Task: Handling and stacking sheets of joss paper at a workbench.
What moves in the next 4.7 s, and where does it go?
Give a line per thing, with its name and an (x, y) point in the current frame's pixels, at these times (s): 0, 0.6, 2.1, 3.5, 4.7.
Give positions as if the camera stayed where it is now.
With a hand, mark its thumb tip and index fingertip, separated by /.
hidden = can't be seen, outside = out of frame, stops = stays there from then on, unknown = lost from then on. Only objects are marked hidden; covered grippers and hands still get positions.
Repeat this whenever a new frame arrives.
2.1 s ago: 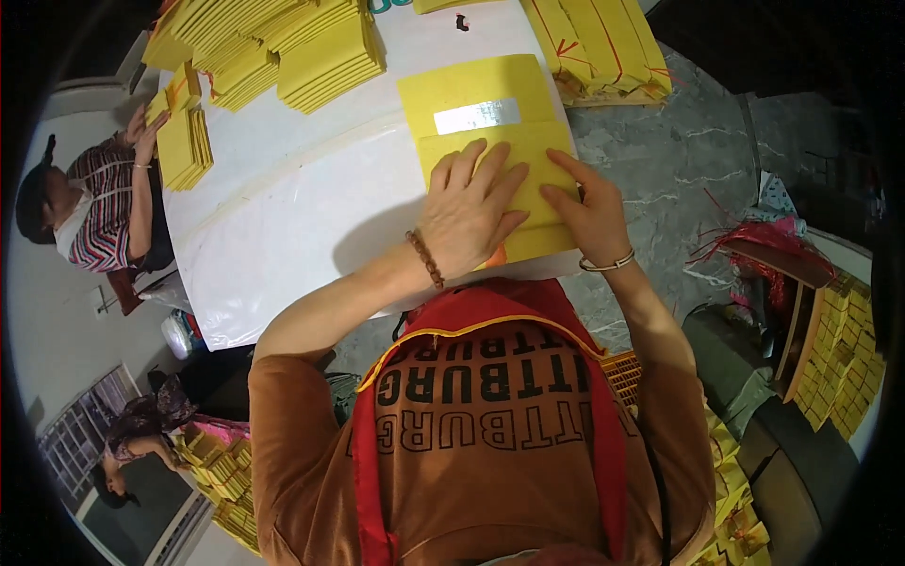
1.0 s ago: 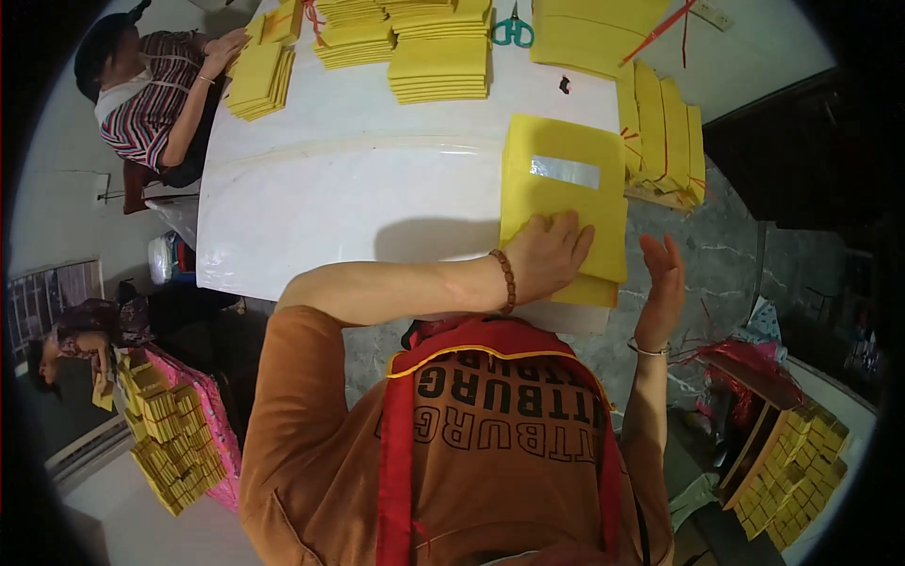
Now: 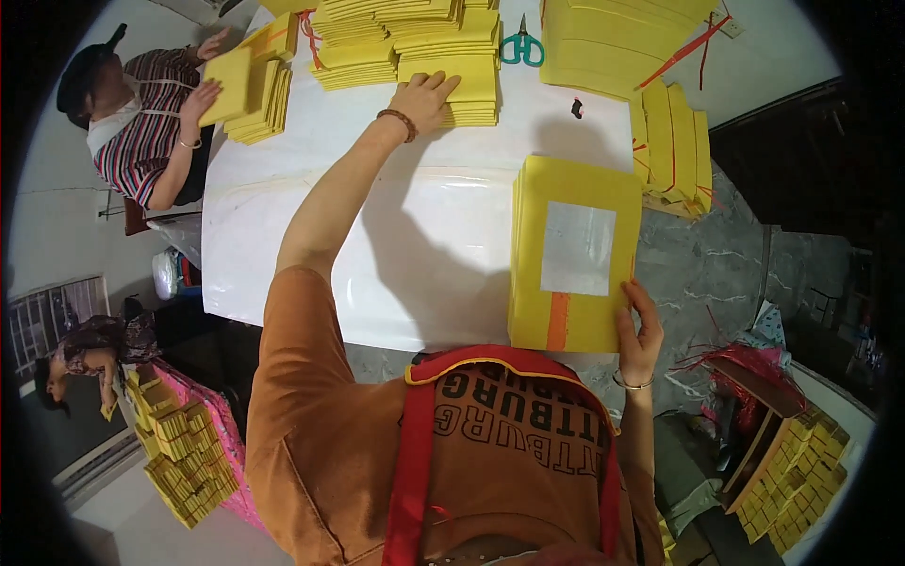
yellow joss paper bundle: (577, 253) (577, 253) (589, 325) (577, 301) (580, 298)
left hand: (445, 108)/(456, 78) (449, 118)/(459, 73) (548, 310)/(547, 311) (531, 281)/(538, 255) (565, 326)/(595, 289)
right hand: (622, 314)/(628, 288) (619, 314)/(624, 291) (635, 314)/(617, 298) (598, 308)/(619, 268) (599, 299)/(614, 275)

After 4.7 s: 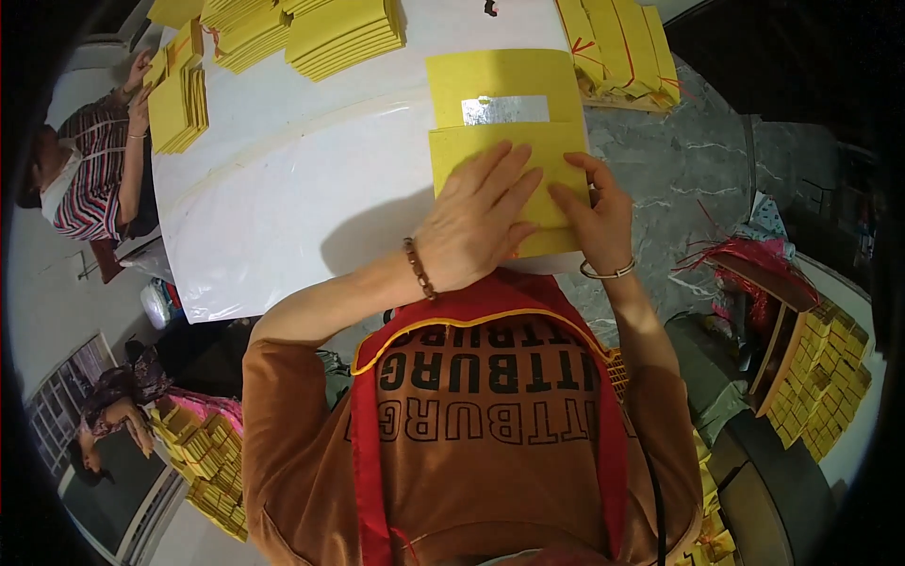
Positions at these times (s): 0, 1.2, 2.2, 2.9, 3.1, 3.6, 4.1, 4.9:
yellow joss paper bundle: (509, 177) (505, 179) (339, 17) stops
yellow joss paper bundle: (505, 105) (505, 105) (505, 105) (505, 105) (505, 105) (520, 190) (524, 197) (529, 199)
left hand: (517, 222)/(538, 171) (512, 220)/(541, 176) (342, 48)/(353, 21) (343, 52)/(356, 12) (463, 178)/(479, 145) (497, 245)/(501, 222) (485, 215)/(487, 214) (474, 232)/(503, 190)
right hand: (555, 188)/(567, 158) (638, 195)/(607, 155) (581, 200)/(577, 181) (576, 199)/(575, 174) (578, 197)/(577, 173) (604, 179)/(575, 163) (615, 172)/(577, 157) (577, 200)/(573, 179)

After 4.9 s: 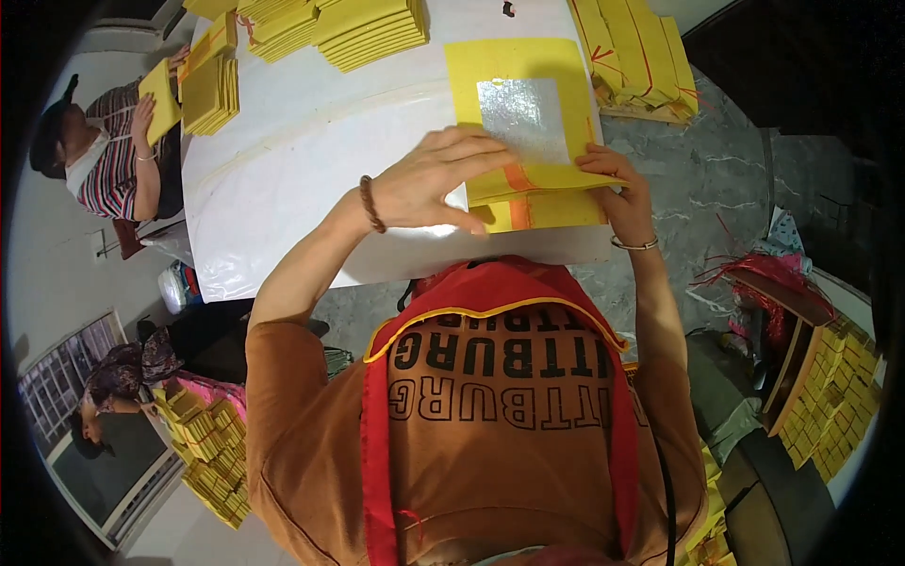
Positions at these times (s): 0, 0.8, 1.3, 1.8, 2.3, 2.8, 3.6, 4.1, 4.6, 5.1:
yellow joss paper bundle: (534, 158) (528, 153) (520, 145) (525, 141) (526, 149) (528, 153) outside (369, 10) (371, 11) (362, 11)
left hand: (486, 209)/(515, 168) (486, 163)/(485, 174) (490, 149)/(494, 148) (495, 176)/(514, 144) (545, 228)/(559, 163) (543, 215)/(550, 158) (343, 12)/outside (366, 28)/(384, 5) (375, 46)/(389, 9) (473, 157)/(493, 128)
right hand: (590, 187)/(584, 166) (579, 188)/(582, 164) (577, 179)/(580, 150) (578, 176)/(582, 149) (574, 189)/(588, 149) (541, 239)/(553, 192) (589, 198)/(587, 168) (586, 204)/(585, 177) (585, 207)/(583, 174) (583, 195)/(578, 168)

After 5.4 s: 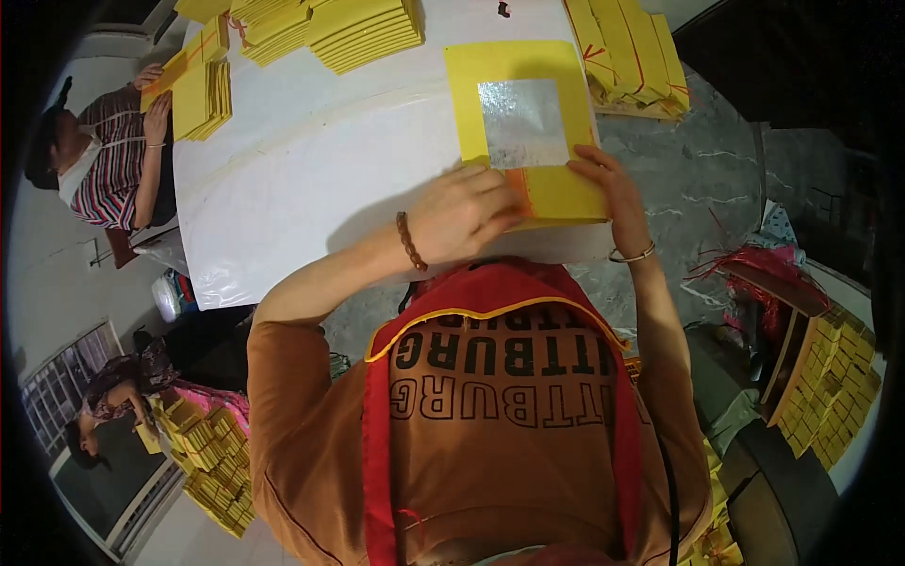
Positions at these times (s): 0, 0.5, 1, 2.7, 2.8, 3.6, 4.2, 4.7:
yellow joss paper bundle: (526, 137) (535, 162) (536, 161) (527, 152) (527, 151) (528, 157) (526, 156) outside
left hand: (509, 225)/(519, 198) (503, 191)/(504, 195) (494, 204)/(508, 173) (478, 153)/(466, 136) (488, 160)/(475, 137) (545, 252)/(562, 192) (538, 191)/(561, 151) (337, 19)/outside
right hand: (606, 174)/(574, 165) (629, 166)/(575, 162) (579, 183)/(578, 164) (574, 186)/(576, 163) (574, 184)/(576, 161) (557, 235)/(569, 190) (659, 175)/(637, 141) (654, 182)/(632, 160)

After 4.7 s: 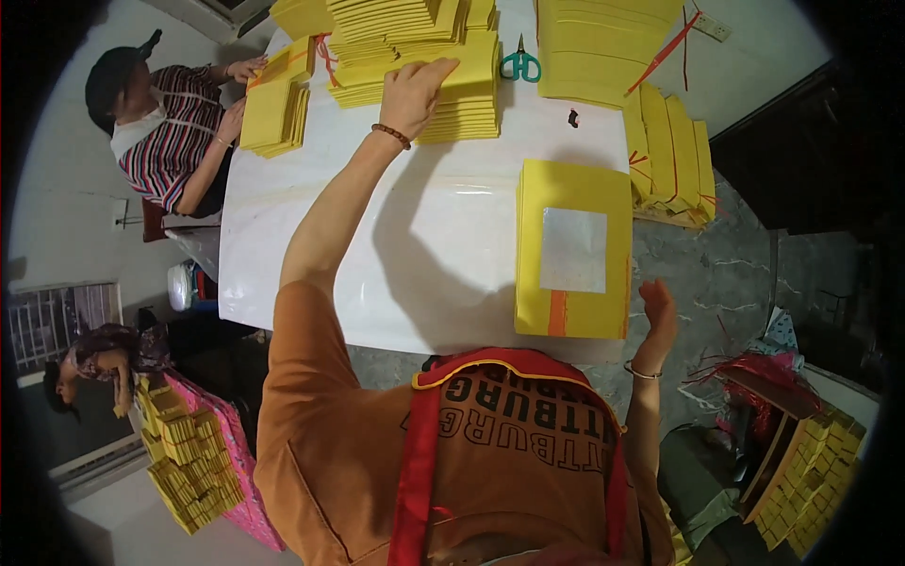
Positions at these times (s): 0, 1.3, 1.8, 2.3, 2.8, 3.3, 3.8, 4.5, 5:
left hand: (432, 91)/(455, 65) (461, 119)/(456, 85) (459, 114)/(456, 84) (464, 120)/(463, 85) (453, 116)/(486, 93) (448, 115)/(469, 114) (457, 130)/(469, 113) (455, 127)/(475, 116) (459, 93)/(461, 78)
right hand: (672, 303)/(656, 280) (618, 309)/(617, 298) stops

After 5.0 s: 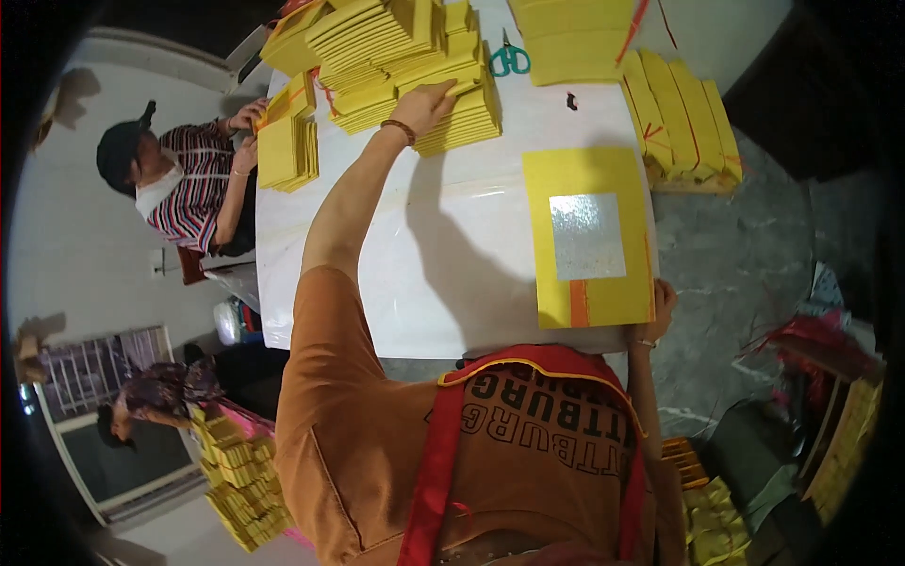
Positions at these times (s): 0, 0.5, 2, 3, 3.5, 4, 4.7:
yellow joss paper bundle: (441, 92) (414, 106) (462, 183) (469, 180) stops
yellow joss paper bundle: (587, 238) (587, 238) (587, 238) (593, 260) stops
left hand: (453, 101)/(453, 85) (410, 129)/(415, 100) (492, 202)/(493, 186) (578, 286)/(574, 283) (577, 281)/(576, 285) (556, 291)/(576, 256) (549, 268)/(552, 263)
right hand: (646, 287)/(651, 278) (650, 283)/(660, 278) (700, 258)/(679, 242) (665, 258)/(635, 261) (674, 255)/(634, 250) (639, 265)/(637, 247) (631, 281)/(633, 264)

